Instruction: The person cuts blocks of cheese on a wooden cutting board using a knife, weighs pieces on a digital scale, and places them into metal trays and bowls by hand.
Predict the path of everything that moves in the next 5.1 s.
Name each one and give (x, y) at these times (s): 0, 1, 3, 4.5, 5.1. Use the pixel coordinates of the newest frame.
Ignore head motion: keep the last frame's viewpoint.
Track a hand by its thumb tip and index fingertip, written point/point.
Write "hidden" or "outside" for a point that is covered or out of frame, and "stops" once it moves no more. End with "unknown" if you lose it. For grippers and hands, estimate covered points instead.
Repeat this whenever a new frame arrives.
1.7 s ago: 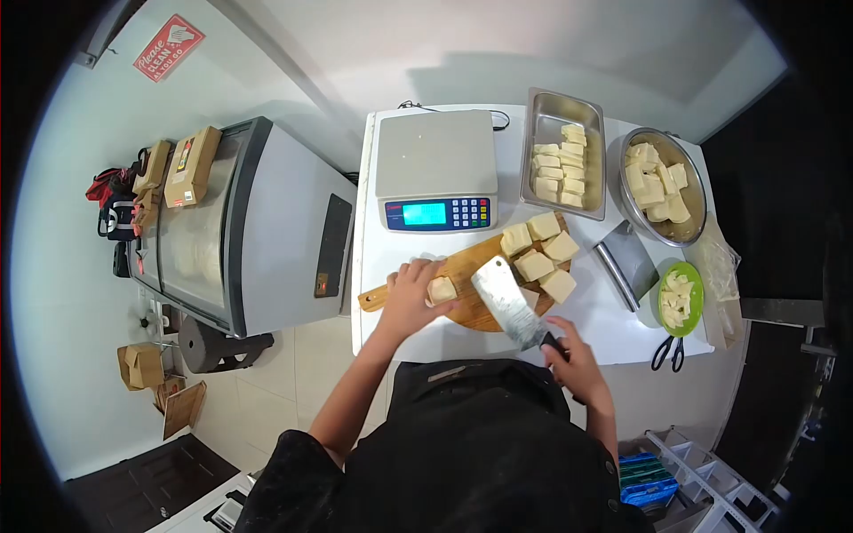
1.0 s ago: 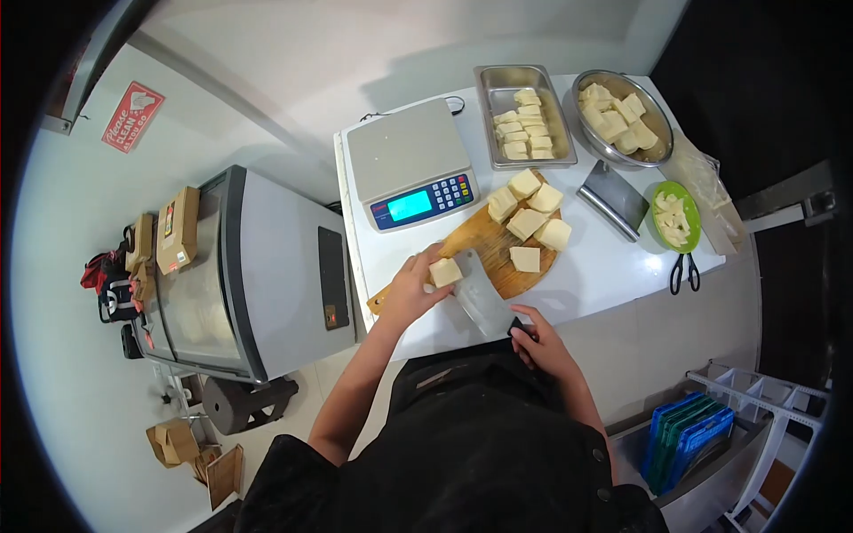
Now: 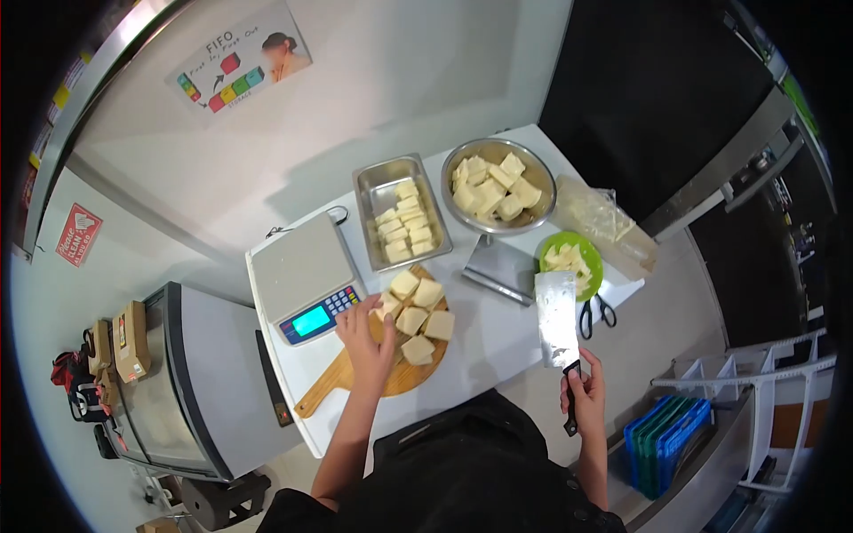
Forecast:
cleaver with black handle: (558, 330) (602, 198) (601, 202) (408, 354) (386, 345)
pale cheese block: hidden hidden (521, 220) (353, 373) (280, 278)
left hand: (391, 318)/(381, 299) (518, 212)/(524, 185) (509, 229)/(514, 217) (356, 387)/(356, 365) (289, 280)/(278, 266)
right hand: (568, 374)/(575, 350) (619, 229)/(618, 214) (620, 240)/(621, 221) (420, 395)/(430, 400) (401, 388)/(414, 393)

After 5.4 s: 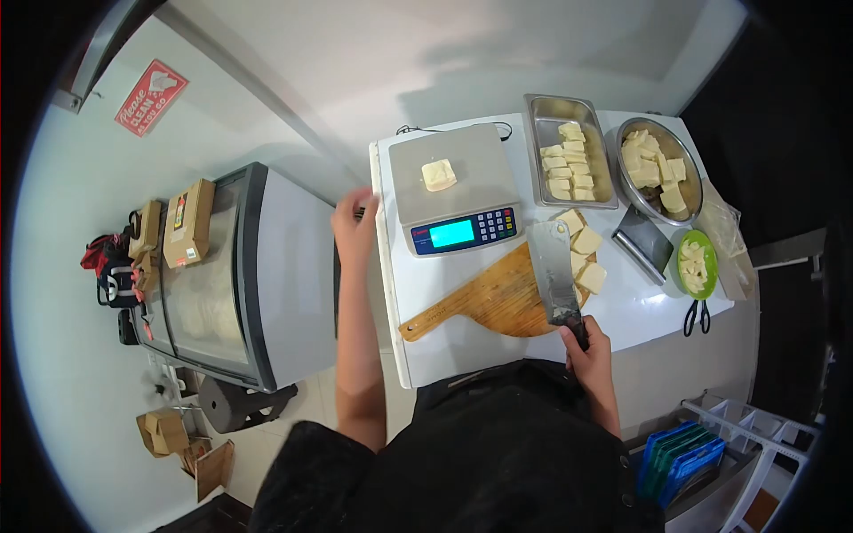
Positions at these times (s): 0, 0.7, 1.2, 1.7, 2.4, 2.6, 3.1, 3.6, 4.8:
cleaver with black handle: (554, 278) (511, 241) (477, 209) (544, 294) (519, 313) (517, 312) (511, 312) (506, 314) (537, 300)
pale cheese block: (439, 175) (439, 175) (434, 173) (489, 292) (499, 303) (498, 303) (493, 305) stops
left hand: (379, 201)/(372, 193) (403, 228)/(393, 212) (437, 195)/(429, 168) (496, 308)/(484, 281) (499, 313)/(490, 295) (498, 313)/(489, 297) (490, 315)/(483, 300) (492, 313)/(483, 300) (469, 274)/(457, 252)
right hand: (562, 329)/(569, 336) (521, 269)/(526, 278) (489, 237)/(493, 243) (554, 345)/(564, 345) (538, 353)/(546, 351) (537, 353)/(546, 352) (535, 354)/(541, 354) (527, 347)/(537, 348) (572, 333)/(582, 320)

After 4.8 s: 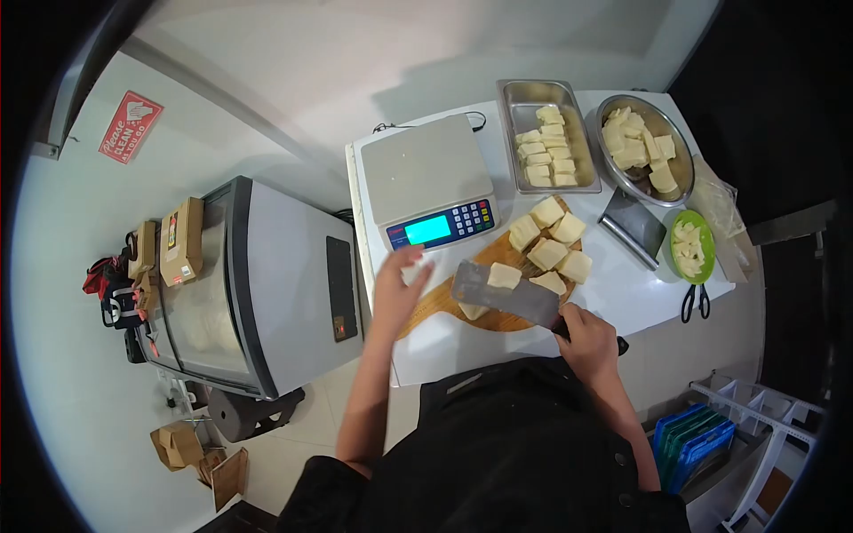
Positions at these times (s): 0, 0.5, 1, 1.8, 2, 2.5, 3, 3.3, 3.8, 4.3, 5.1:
cleaver with black handle: (514, 297) (508, 274) (504, 261) (474, 290) (481, 292) (639, 245) (740, 486) outside outside (702, 400) (524, 324)
small cheese piece: (504, 276) (485, 250) (486, 240) (439, 166) (429, 171) stops
left hand: (444, 274)/(431, 252) (486, 263)/(482, 244) (479, 249)/(477, 237) (440, 185)/(434, 168) (422, 176)/(413, 156) (328, 289)/(343, 279) (378, 284)/(395, 278) (393, 297)/(410, 292) (424, 311)/(426, 304) (487, 319)/(479, 293) (480, 314)/(467, 296)
right hand: (554, 330)/(563, 316) (556, 297)/(555, 284) (545, 286)/(549, 271) (522, 308)/(524, 295) (528, 313)/(531, 300) (601, 298)/(593, 281) unknown

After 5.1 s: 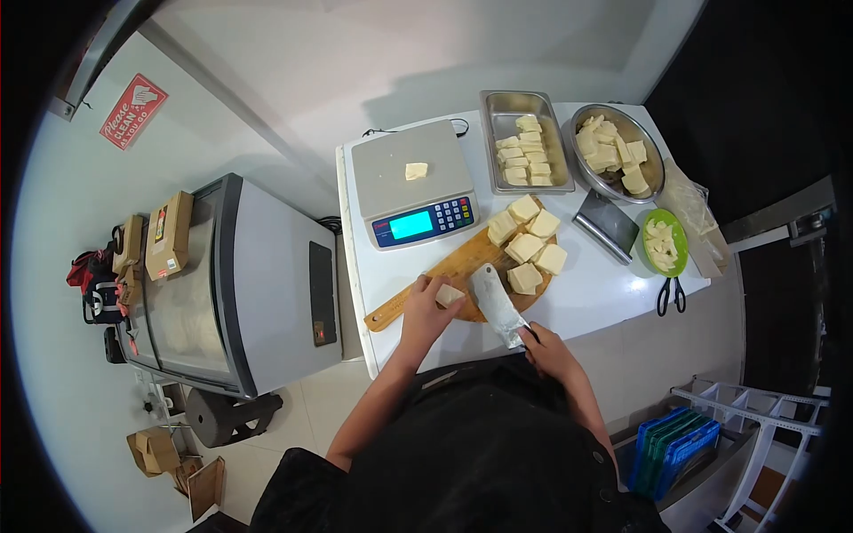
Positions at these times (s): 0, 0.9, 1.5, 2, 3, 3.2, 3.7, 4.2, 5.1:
cleaver with black handle: (503, 312) (466, 244) (456, 211) (505, 331) (524, 338) (517, 329) (522, 315) (525, 309) (529, 304)
pale cheese block: (449, 296) (388, 175) (387, 179) (386, 183) (386, 183) (387, 179) (384, 171) (432, 212) (448, 275)
small cheese piece: (416, 171) (416, 171) (421, 173) (466, 308) (479, 264) stops
left hand: (460, 302)/(448, 284) (398, 181)/(392, 154) (418, 188)/(423, 171) (466, 322)/(465, 301) (421, 203)/(402, 176) (403, 182)/(376, 155) (373, 157)/(372, 165) (441, 185)/(418, 162) (456, 287)/(450, 257)
right hand: (518, 330)/(526, 345) (483, 260)/(484, 281) (474, 226)/(475, 249) (526, 362)/(531, 370) (540, 373)/(545, 378) (534, 365)/(543, 370) (537, 355)/(542, 357) (536, 344)/(540, 348) (540, 342)/(546, 348)

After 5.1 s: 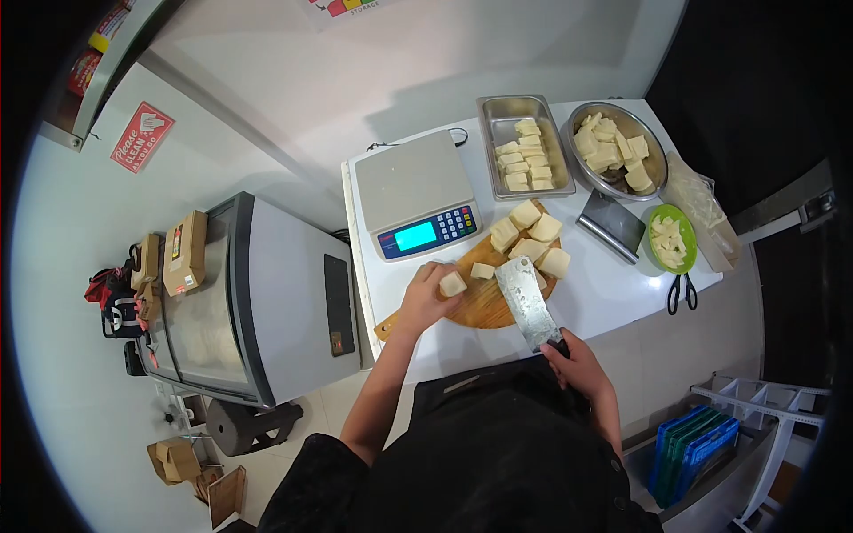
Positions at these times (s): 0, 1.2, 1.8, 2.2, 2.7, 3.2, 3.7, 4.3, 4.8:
cleaver with black handle: (530, 309) (457, 298) (453, 297) (454, 293) (455, 289) (453, 289) (456, 289) (461, 282) (501, 277)
pale cheese block: (452, 284) (462, 302) (464, 303) (464, 303) (462, 310) (460, 312) (462, 308) (456, 302) (470, 305)
left hand: (459, 295)/(453, 266) (467, 308)/(456, 291) (467, 307)/(455, 291) (467, 309)/(455, 293) (468, 307)/(456, 294) (467, 310)/(454, 295) (472, 306)/(455, 290) (467, 298)/(451, 283) (480, 301)/(469, 291)
right hand: (542, 347)/(549, 353) (496, 326)/(504, 313) (494, 325)/(501, 313) (493, 322)/(500, 312) (492, 320)/(497, 309) (490, 320)/(496, 310) (487, 316)/(493, 308) (489, 314)/(499, 309) (525, 318)/(537, 312)

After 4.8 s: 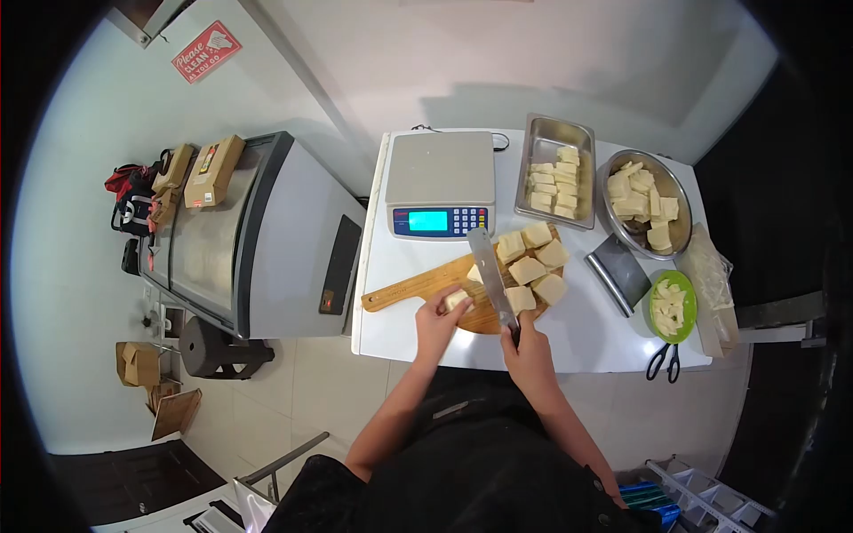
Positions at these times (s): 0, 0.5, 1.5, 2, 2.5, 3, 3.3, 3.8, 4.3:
cleaver with black handle: (493, 282) (490, 325) (475, 322) (470, 310) (469, 314) (480, 323) (483, 329) (496, 342) (489, 346)
thin cheese slice: hidden (503, 311) (474, 298) (476, 287) (476, 287) (476, 272) (476, 274) hidden hidden
left hand: (467, 300)/(461, 288) (434, 265)/(428, 252) (477, 312)/(468, 294) (478, 298)/(471, 283) (477, 297)/(473, 285) (480, 277)/(478, 267) (480, 278)/(477, 263) (480, 286)/(482, 268) (482, 272)/(481, 262)
right hand: (502, 329)/(515, 327) (529, 354)/(540, 339) (504, 342)/(509, 325) (500, 332)/(506, 314) (502, 335)/(504, 320) (513, 352)/(519, 335) (513, 361)/(523, 347) (505, 388)/(517, 386) (487, 386)/(496, 385)

